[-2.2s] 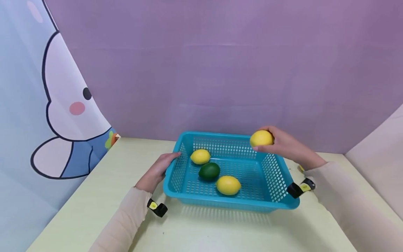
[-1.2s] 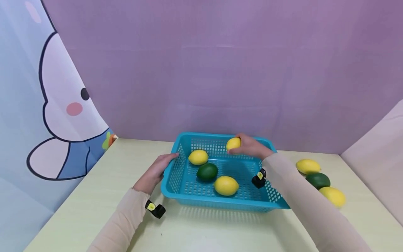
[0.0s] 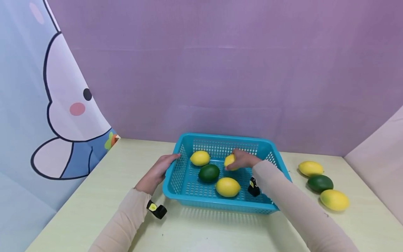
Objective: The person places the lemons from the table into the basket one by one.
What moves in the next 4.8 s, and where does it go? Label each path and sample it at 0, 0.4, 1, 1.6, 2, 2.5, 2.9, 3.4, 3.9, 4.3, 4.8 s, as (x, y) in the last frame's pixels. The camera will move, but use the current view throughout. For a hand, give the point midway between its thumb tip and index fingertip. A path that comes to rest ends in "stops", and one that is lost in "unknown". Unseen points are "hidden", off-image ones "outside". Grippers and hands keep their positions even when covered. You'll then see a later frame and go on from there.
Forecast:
right hand: (227, 164) (225, 168) (225, 163) (229, 152) (236, 144) (249, 137) (270, 133) (297, 137) (318, 145) (323, 155) (333, 167)

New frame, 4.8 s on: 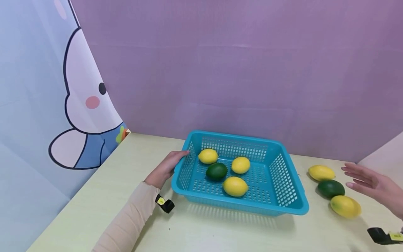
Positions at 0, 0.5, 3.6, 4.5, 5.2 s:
yellow lemon: (346, 206) (346, 206) (349, 209) (354, 194) (342, 174)
right hand: (345, 173) (348, 183) (349, 204) (355, 189) unknown

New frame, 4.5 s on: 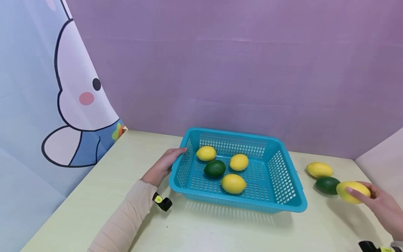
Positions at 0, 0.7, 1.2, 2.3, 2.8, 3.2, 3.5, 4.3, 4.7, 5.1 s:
yellow lemon: (353, 192) (341, 171) (332, 155) (290, 139) (268, 147) (260, 151) (255, 157) (250, 170) stops

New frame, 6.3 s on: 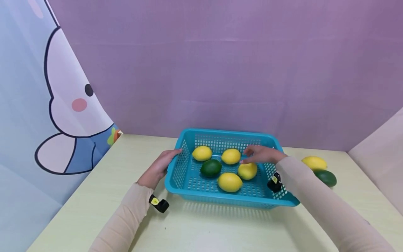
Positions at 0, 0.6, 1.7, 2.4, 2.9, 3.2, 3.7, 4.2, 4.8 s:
right hand: (240, 158) (251, 145) (283, 139) (301, 148) (314, 152) (319, 154) (324, 162) (329, 166) (328, 170)

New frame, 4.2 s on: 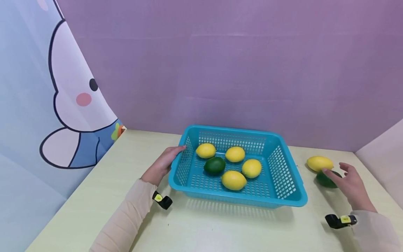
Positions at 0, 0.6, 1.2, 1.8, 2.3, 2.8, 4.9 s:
dark green lemon: (329, 179) (329, 179) (329, 180) (330, 180) (338, 179) (345, 173) (311, 137)
right hand: (335, 167) (334, 171) (330, 174) (332, 175) (340, 174) (346, 170) (308, 132)

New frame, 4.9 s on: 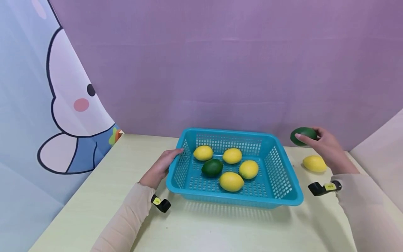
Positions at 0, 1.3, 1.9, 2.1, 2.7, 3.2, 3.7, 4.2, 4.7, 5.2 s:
dark green lemon: (304, 137) (269, 136) (257, 138) (252, 139) (242, 147) (234, 154) (232, 156) (231, 160) (229, 162) (230, 166)
right hand: (302, 132) (266, 133) (253, 136) (248, 136) (237, 144) (230, 153) (227, 155) (225, 160) (222, 163) (223, 166)

